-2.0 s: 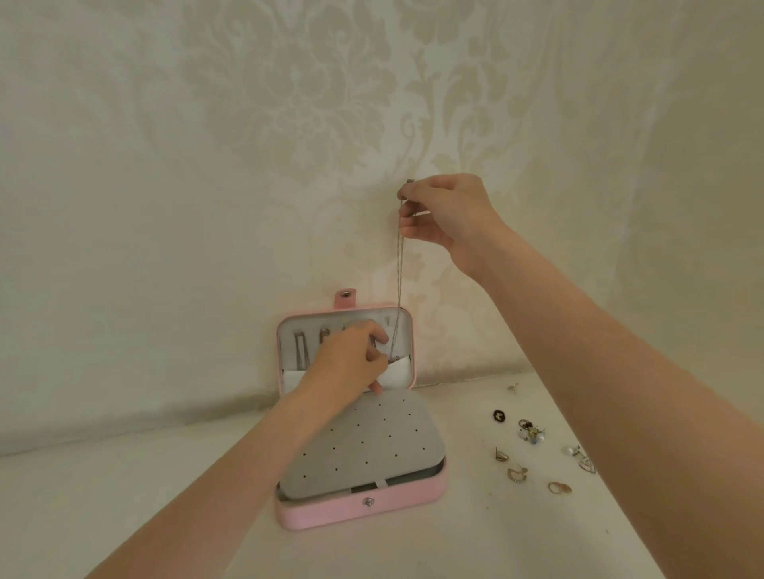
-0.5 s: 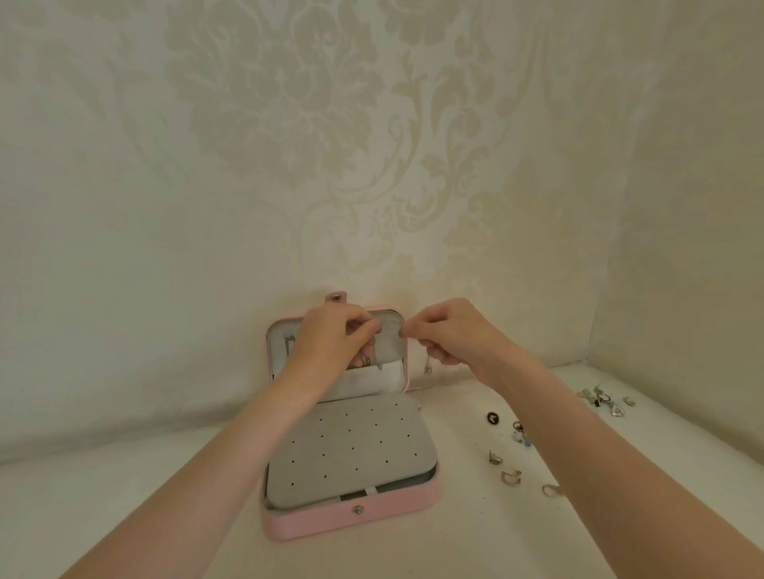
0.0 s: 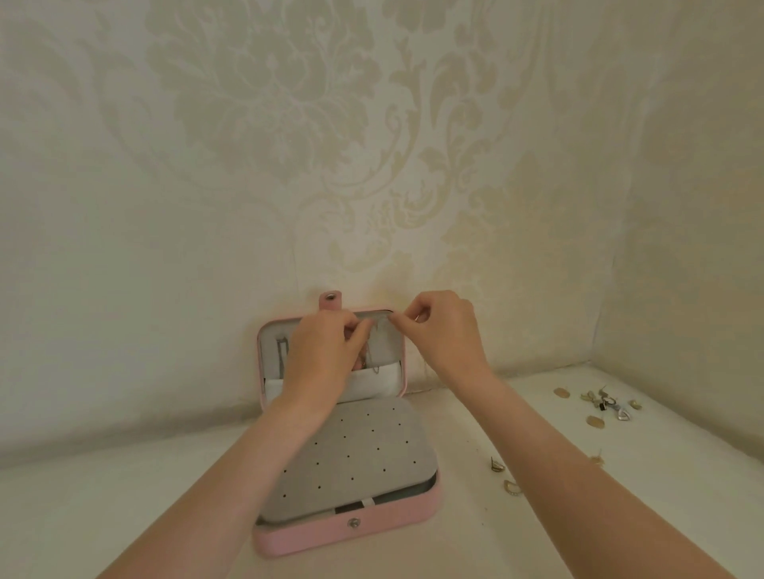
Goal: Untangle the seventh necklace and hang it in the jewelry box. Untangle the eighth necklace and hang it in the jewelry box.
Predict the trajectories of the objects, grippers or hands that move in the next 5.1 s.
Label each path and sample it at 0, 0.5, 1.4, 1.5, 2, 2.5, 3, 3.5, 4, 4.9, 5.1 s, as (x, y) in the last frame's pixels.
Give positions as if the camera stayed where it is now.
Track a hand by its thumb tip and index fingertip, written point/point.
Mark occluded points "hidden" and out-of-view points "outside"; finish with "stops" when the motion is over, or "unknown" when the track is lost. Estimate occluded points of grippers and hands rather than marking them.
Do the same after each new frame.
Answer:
thin silver chain necklace: (383, 321) (384, 334) (379, 324) (379, 325) (387, 335) (389, 343) (377, 347) (378, 346) (387, 355) stops
left hand: (368, 313)/(363, 343) (371, 324)/(359, 336) (372, 328)/(365, 339) (372, 329)/(361, 346) (371, 340)/(355, 353) (373, 367)/(368, 365) (373, 366)/(369, 364) (366, 371)/(370, 352) (339, 449)/(339, 412) (321, 455)/(340, 432) (295, 364)/(301, 361)
right hand: (391, 311)/(400, 322) (395, 331)/(408, 343) (393, 304)/(401, 319) (394, 305)/(402, 320) (400, 343)/(411, 348) (416, 341)/(411, 343) (387, 330)/(383, 322) (389, 374)/(368, 367) (368, 382)/(382, 374) (404, 437)/(391, 416) (389, 353)/(390, 359)

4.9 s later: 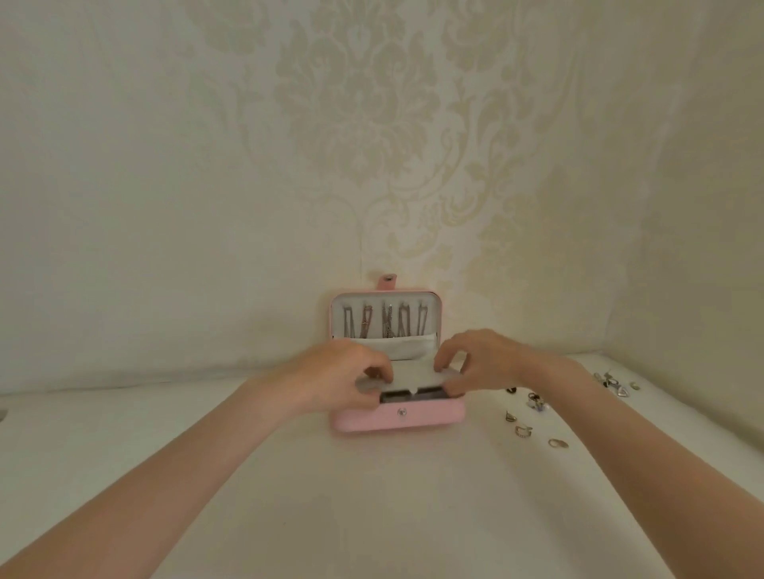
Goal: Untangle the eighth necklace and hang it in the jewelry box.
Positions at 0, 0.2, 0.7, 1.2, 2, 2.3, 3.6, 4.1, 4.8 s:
pink jewelry box with gray inner flap: (396, 370) (393, 370) (393, 378) (408, 386) (421, 388) (423, 389) (430, 399) (439, 400) (439, 400)
silver link necklace with pendant: hidden (438, 389) (438, 389) (438, 389) (469, 406) (470, 407) (486, 298) (530, 354) (639, 429)
left hand: (380, 390)/(393, 377) (363, 324)/(366, 322) (334, 301)/(333, 298) (348, 305)/(353, 298) (382, 330)/(393, 307) (398, 332)/(410, 304) (450, 378)/(453, 378) (492, 363)/(497, 353) (576, 418)/(580, 406)
right hand: (440, 384)/(430, 370) (432, 322)/(432, 327) (433, 301)/(441, 299) (441, 302)/(436, 298) (466, 405)/(463, 398) (464, 403)/(461, 401) (471, 302)/(465, 304) (491, 356)/(490, 351) (573, 410)/(592, 401)

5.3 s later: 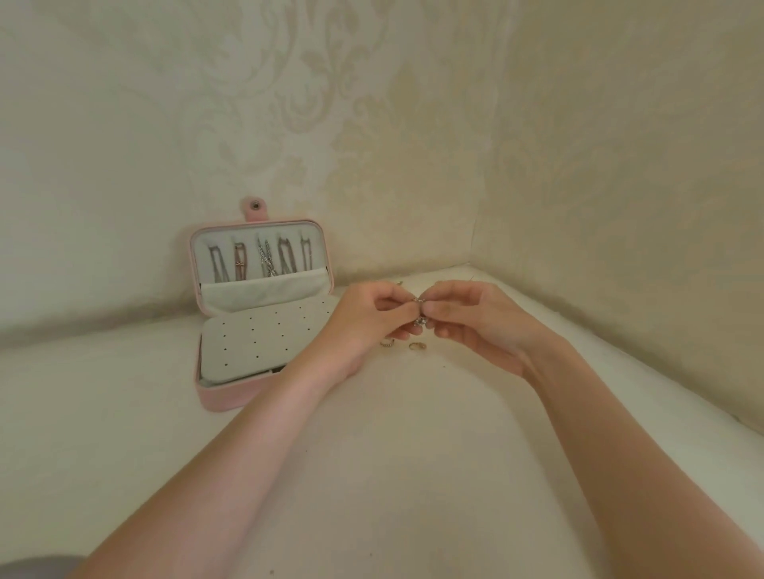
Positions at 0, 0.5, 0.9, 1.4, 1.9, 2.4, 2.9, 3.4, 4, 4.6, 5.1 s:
silver link necklace with pendant: (423, 318) (426, 314) (416, 317) (420, 316) (414, 301) (405, 301) (396, 305) (408, 310) (428, 296) (427, 300) (416, 308)
left hand: (422, 306)/(422, 309) (424, 320)/(424, 323) (413, 309)/(412, 301) (408, 300)/(411, 300) (406, 292)/(410, 294) (406, 293)/(392, 290) (393, 284)/(385, 282) (394, 298)/(400, 281) (418, 304)/(420, 301) (415, 291)/(412, 278) (387, 284)/(391, 284)
right hand: (420, 313)/(418, 305) (426, 307)/(430, 287) (417, 317)/(415, 298) (412, 308)/(409, 314) (427, 287)/(428, 301) (415, 291)/(421, 291) (397, 309)/(397, 322) (405, 301)/(416, 292) (427, 285)/(424, 271) (425, 297)/(430, 282) (418, 312)/(418, 291)

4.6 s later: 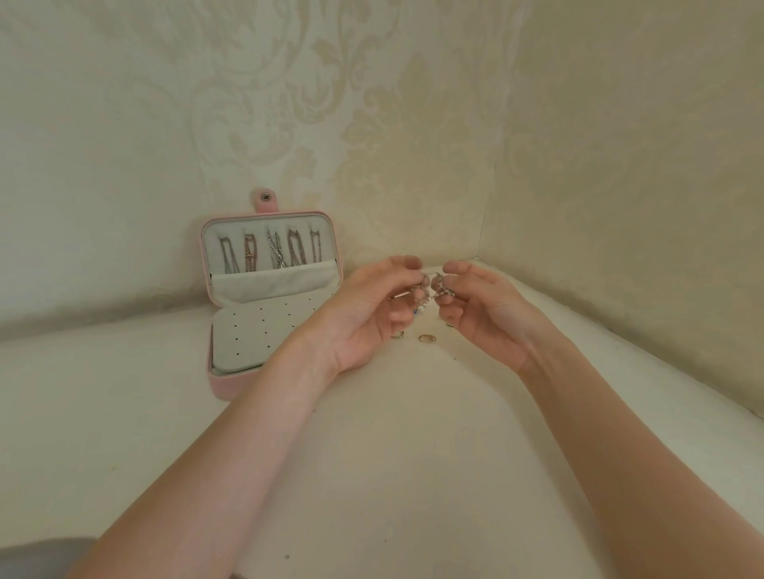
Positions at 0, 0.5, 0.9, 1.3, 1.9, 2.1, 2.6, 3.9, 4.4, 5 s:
silver link necklace with pendant: (438, 286) (428, 295) (439, 293) (429, 313) (411, 302) (416, 293) (443, 286) (430, 314) (422, 325) (429, 322)
left hand: (427, 278)/(424, 264) (398, 272)/(402, 271) (419, 273)/(417, 275) (422, 296)/(425, 301) (406, 291)/(408, 291) (387, 274)/(380, 269) (416, 276)/(414, 258) (429, 290)/(431, 294) (427, 304)/(432, 305) (432, 295)/(439, 304)
right hand: (436, 284)/(441, 269) (429, 298)/(429, 278) (437, 285)/(444, 271) (425, 300)/(427, 278) (414, 309)/(415, 288) (441, 293)/(444, 275) (452, 265)/(461, 250) (431, 296)/(442, 270) (428, 310)/(439, 282) (434, 304)/(446, 278)

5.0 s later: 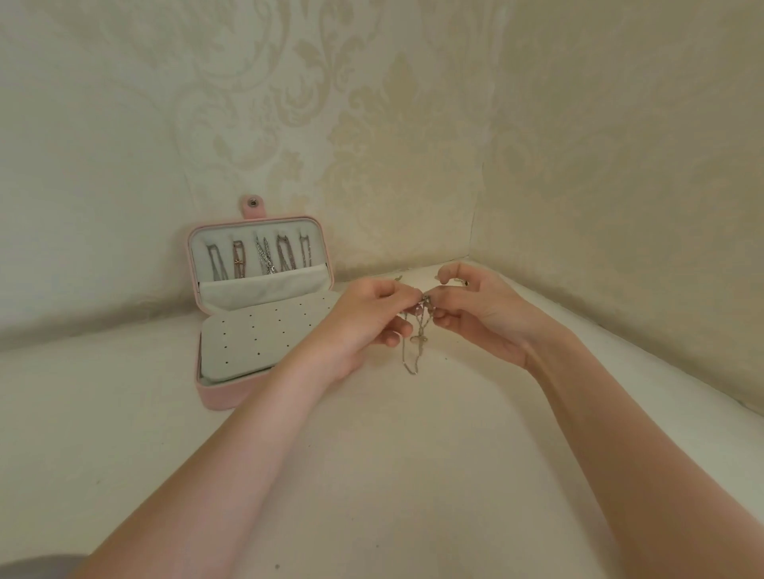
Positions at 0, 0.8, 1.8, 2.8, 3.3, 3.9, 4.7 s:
silver link necklace with pendant: (419, 322) (407, 325) (412, 318) (410, 282) (378, 260) (437, 287) (417, 295)
left hand: (421, 296)/(428, 304) (415, 298)/(412, 276) (413, 300)/(406, 286) (374, 264)/(390, 271) (330, 197)/(358, 219) (387, 256)/(399, 278) (419, 275)/(421, 277)
right hand: (423, 305)/(435, 277) (413, 311)/(414, 277) (409, 291)/(416, 275) (446, 274)/(461, 265) (398, 275)/(420, 306) (440, 250)/(448, 267) (413, 288)/(432, 290)

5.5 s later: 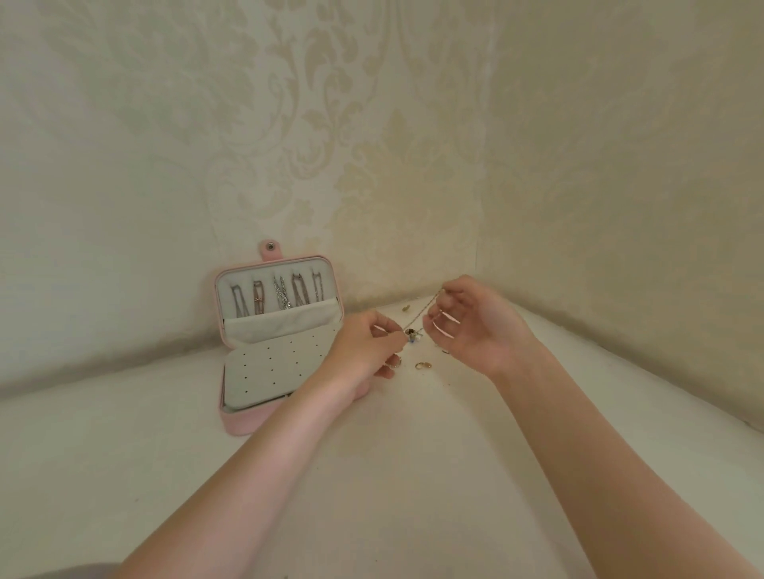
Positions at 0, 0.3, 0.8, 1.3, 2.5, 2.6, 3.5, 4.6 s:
silver link necklace with pendant: (421, 312) (416, 315) (411, 308) (403, 302) (297, 331) (296, 318) (317, 239) (292, 277)
left hand: (401, 339)/(402, 333) (393, 314)/(394, 311) (391, 303)/(391, 305) (368, 273)/(377, 259) (301, 216)/(311, 228) (292, 217)/(302, 228) (280, 272)/(290, 278) (300, 233)/(304, 240)
right hand: (437, 287)/(449, 292) (446, 287)/(448, 276) (454, 307)/(445, 280) (437, 310)/(430, 316) (283, 293)/(284, 300) (281, 252)/(280, 262) (370, 180)/(370, 176) (280, 222)/(277, 251)

